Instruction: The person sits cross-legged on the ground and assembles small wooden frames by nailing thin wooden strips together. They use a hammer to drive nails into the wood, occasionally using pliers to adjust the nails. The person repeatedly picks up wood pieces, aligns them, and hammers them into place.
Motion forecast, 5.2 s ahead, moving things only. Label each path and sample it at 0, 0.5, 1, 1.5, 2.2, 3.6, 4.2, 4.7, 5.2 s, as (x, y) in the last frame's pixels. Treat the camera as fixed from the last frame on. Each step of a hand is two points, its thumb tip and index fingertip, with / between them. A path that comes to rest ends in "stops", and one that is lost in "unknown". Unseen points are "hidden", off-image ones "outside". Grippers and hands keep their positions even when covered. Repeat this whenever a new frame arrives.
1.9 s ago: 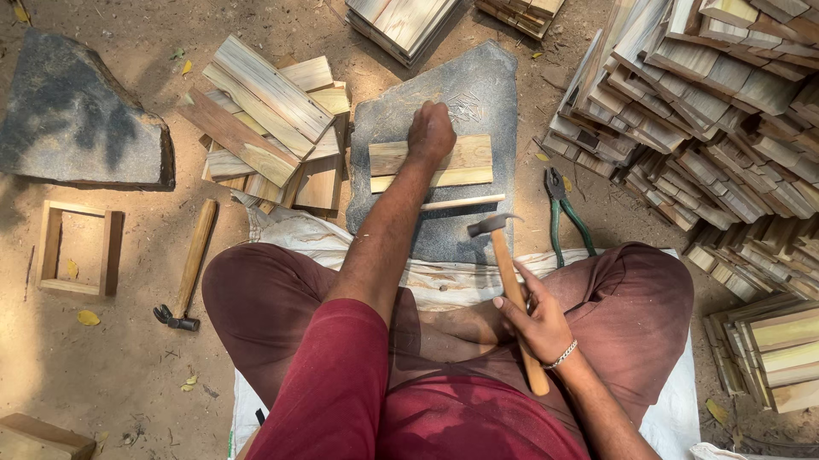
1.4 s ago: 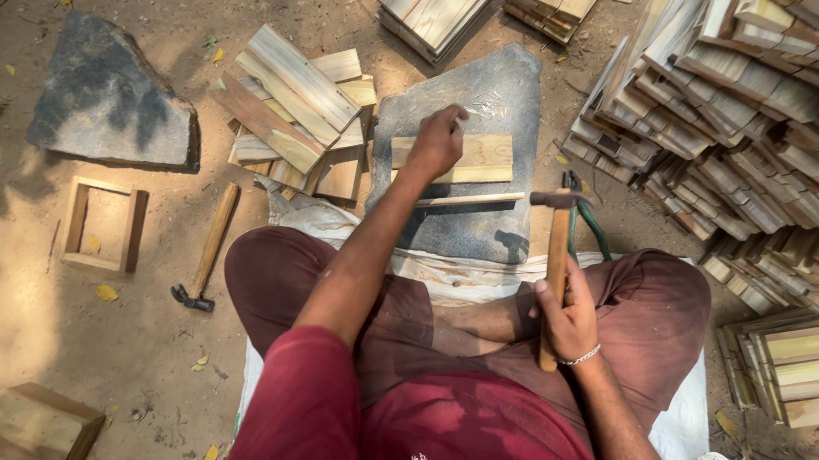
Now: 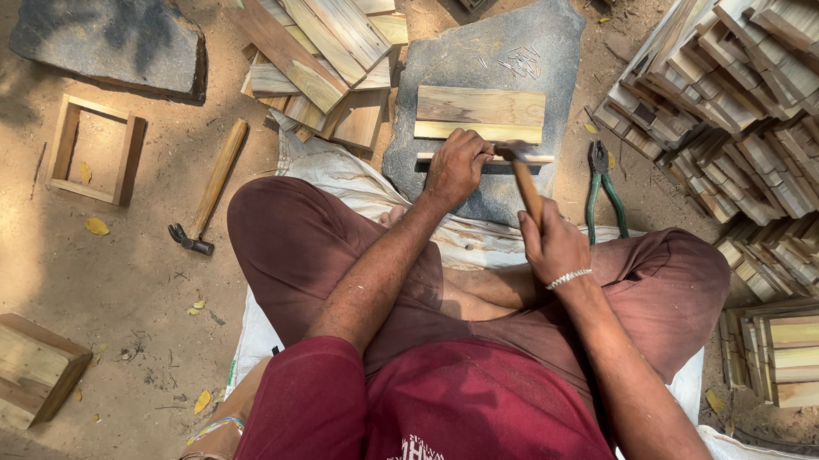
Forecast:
claw hammer with orange wooden handle: (531, 202) (545, 192) (610, 237) (540, 196) (542, 160) (537, 171) (537, 164) (541, 165) (579, 113)
pale orange wooden plank: (493, 160) (490, 161) (486, 157) (487, 186) (479, 164) (477, 161) (474, 177) stops
narrow yellow wooden strip: (484, 132) (484, 132) (484, 132) (484, 132) (484, 132) (484, 132) (475, 148) stops
left hand: (488, 156)/(486, 155) (485, 153)/(484, 153) (480, 163)/(483, 139) (475, 177)/(479, 147) (457, 157)/(439, 129) (470, 174)/(471, 150) (438, 164)/(423, 142) (440, 161)/(423, 140) (470, 196)/(468, 155)
right hand: (523, 216)/(535, 216) (533, 210)/(545, 203) (541, 220)/(554, 214) (526, 206)/(540, 207) (526, 173)/(540, 173) (519, 179)/(530, 179) (521, 184)/(540, 167) (521, 183)/(543, 166) (565, 123)/(574, 124)

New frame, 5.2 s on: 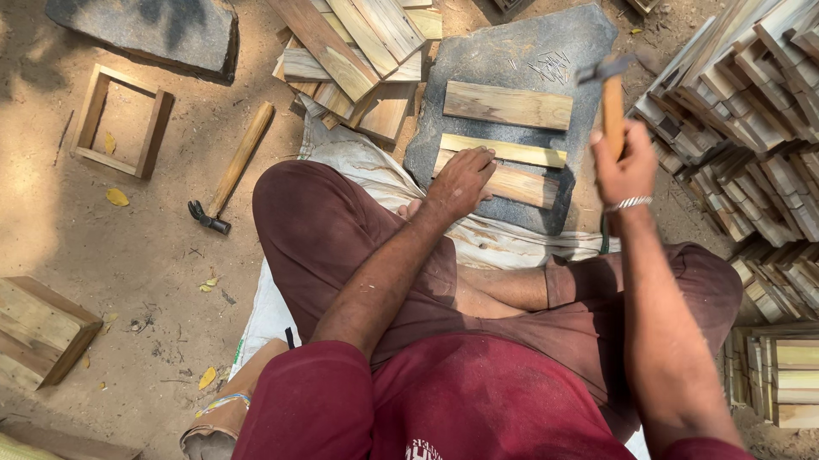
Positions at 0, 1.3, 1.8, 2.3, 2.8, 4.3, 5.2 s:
claw hammer with orange wooden handle: (613, 128) (583, 181) (553, 159) (601, 156) (653, 181) (647, 195) (709, 216)
pale orange wooden plank: (502, 181) (513, 145) (510, 138) (513, 142) (513, 147) (513, 154) hidden
narrow yellow wooden strip: (504, 151) (515, 154) (511, 148) hidden hidden (526, 159) (516, 164)
left hand: (491, 200)/(494, 159) (469, 137)/(482, 134) (469, 134)/(482, 125) (469, 134)/(485, 120) (473, 145)/(485, 131) (510, 148)/(508, 138) (457, 157)/(467, 153)
right hand: (598, 136)/(606, 138) (567, 209)/(592, 160) (556, 200)/(564, 148) (583, 200)/(605, 162) (598, 210)/(662, 182) (610, 243)/(670, 198) (641, 245)/(727, 224)

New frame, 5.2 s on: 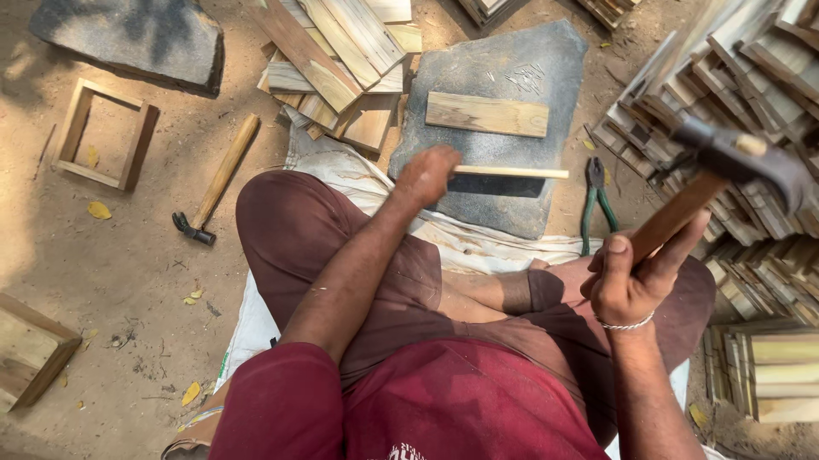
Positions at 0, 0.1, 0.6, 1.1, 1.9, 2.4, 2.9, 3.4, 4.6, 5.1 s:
claw hammer with orange wooden handle: (678, 211) (619, 210) (559, 201) (560, 196) (556, 204) (554, 204) (559, 203) (582, 208) (545, 203) (571, 200)
narrow yellow wooden strip: (502, 171) (506, 169) (505, 170) (514, 167) (518, 172) (517, 172) (518, 171) (517, 168) (509, 168) (497, 175)
left hand: (445, 165)/(454, 161) (445, 171)/(456, 161) (496, 124)/(492, 115) (514, 81)/(520, 82) (508, 166)/(506, 165) (508, 164)/(506, 167) (511, 166)/(508, 168) (509, 168)/(507, 168) (502, 171)/(504, 155) (493, 183)/(496, 154)
right hand: (618, 241)/(695, 217) (582, 234)/(626, 202) (546, 236)/(572, 195) (547, 234)/(575, 193) (543, 239)/(569, 198) (542, 238)/(569, 198) (547, 234)/(578, 198) (557, 238)/(591, 201) (539, 245)/(566, 206) (552, 233)/(588, 198)

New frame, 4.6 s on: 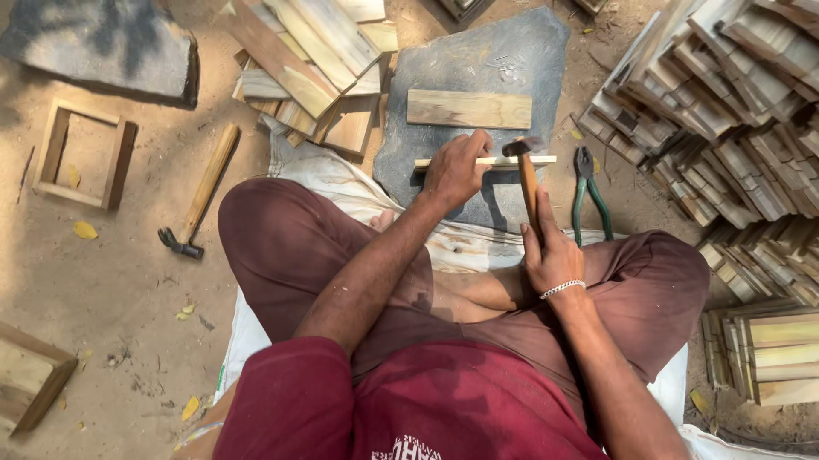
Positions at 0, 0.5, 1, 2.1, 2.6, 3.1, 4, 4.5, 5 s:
claw hammer with orange wooden handle: (530, 194) (554, 190) (500, 180) (533, 156) (534, 155) (566, 121) (552, 145) (582, 177) (528, 195)
pale orange wooden plank: hidden (474, 190) (471, 191) (471, 194) (471, 195) (474, 192) (476, 193) (493, 165) (488, 161)
narrow yellow wooden strip: (491, 161) (480, 169) (474, 168) (471, 171) (472, 171) (475, 168) (477, 170) hidden hidden
tan wood-grain plank: (470, 110) (470, 110) (470, 110) (471, 141) (473, 141) (474, 135) (478, 139) (494, 174) (489, 169)
left hand: (484, 164)/(485, 148) (477, 176)/(478, 148) (473, 181)/(467, 166) (435, 167)/(420, 145) (435, 167)/(422, 148) (466, 209)/(469, 152) (470, 179)/(444, 124) (429, 163)/(443, 160) (427, 167)/(436, 163)
right hand: (528, 237)/(551, 195) (539, 225)/(571, 187) (500, 211)/(514, 170) (513, 178)/(533, 160) (513, 181)/(535, 164) (551, 140)/(564, 133) (532, 151)/(542, 145) (550, 184)/(568, 178) (544, 213)/(556, 198)

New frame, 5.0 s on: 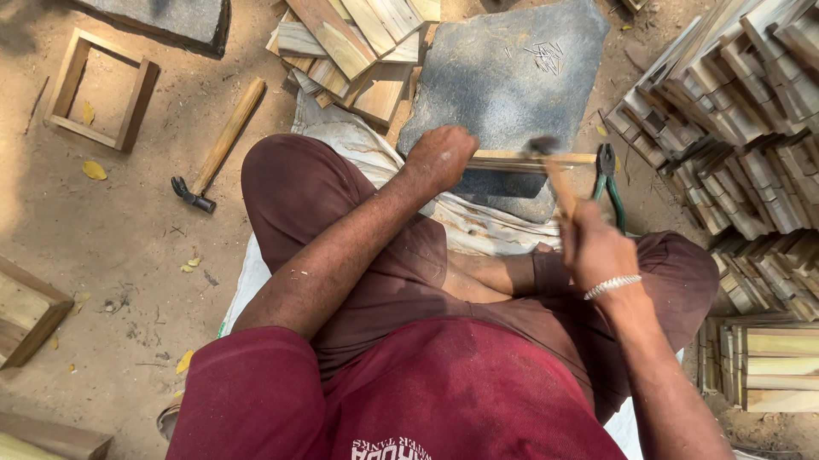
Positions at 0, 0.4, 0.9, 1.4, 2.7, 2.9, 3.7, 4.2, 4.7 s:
claw hammer with orange wooden handle: (563, 194) (691, 265) (658, 251) (694, 236) (565, 239) (539, 267) (514, 253) stops
pale orange wooden plank: (518, 157) (519, 161) (611, 139) (676, 160) (538, 129) (595, 160) outside (813, 373) hidden
narrow yellow wooden strip: hidden hidden hidden hidden (536, 141) (580, 135) outside hidden hidden
tan wood-grain plank: (518, 166) (519, 170) (602, 163) hidden (533, 157) (562, 105) outside hidden hidden
reddish-brown wooden plank: (333, 31) (333, 31) (333, 31) (333, 31) (333, 31) (333, 31) (333, 31) (323, 29) (314, 27)
left hand: (456, 156)/(465, 153) (458, 160)/(468, 155) (591, 144)/(597, 137) (661, 158)/(657, 148) (477, 161)/(483, 149) (511, 185)/(505, 163) (548, 238)/(554, 220) (422, 63)/(403, 36) (376, 74)/(323, 64)
right hand: (573, 216)/(588, 202) (595, 239)/(613, 228) (629, 265)/(630, 267) (697, 252)/(689, 254) (550, 246)/(553, 253) (570, 240)/(580, 222) outside (795, 363)/outside (417, 57)/(439, 8)

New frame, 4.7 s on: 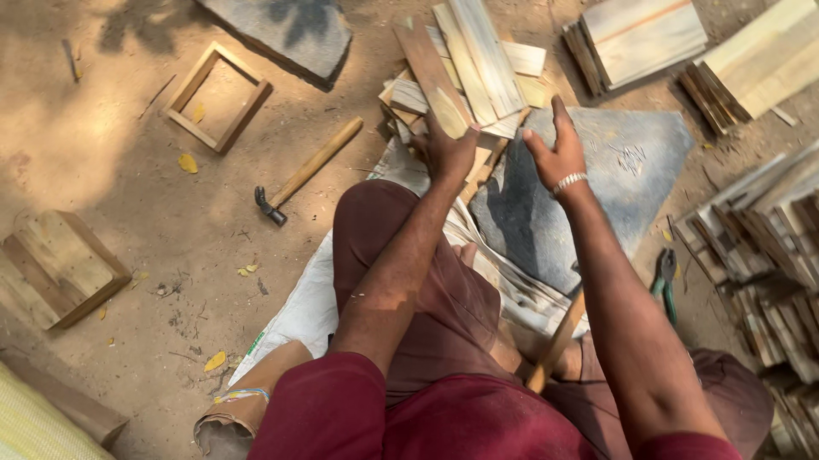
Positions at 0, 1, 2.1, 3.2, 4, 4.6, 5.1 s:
claw hammer with orange wooden handle: (561, 335) (561, 335) (561, 335) (561, 335) (561, 335) (561, 335) (594, 336)
reddish-brown wooden plank: (431, 74) (515, 130) (581, 181) (585, 170) stops
narrow cream wooden strip: (465, 64) (547, 137) (586, 206) (589, 194) (589, 194) (589, 211) (597, 210)
whitish wooden plank: (489, 54) (578, 140) (565, 227) (572, 222) (564, 222) (571, 228) (571, 228)
left hand: (477, 131)/(428, 108) (523, 198)/(495, 169) (558, 220)/(579, 160) (539, 218)/(536, 174) (539, 208)/(529, 181) (549, 199)/(543, 177) (643, 135)/(641, 130)
right hand: (522, 129)/(557, 89) (548, 212)/(584, 190) (586, 236)/(589, 222) (616, 249)/(659, 228) (617, 245)/(653, 230) (646, 241)/(665, 241) (590, 323)/(616, 303)

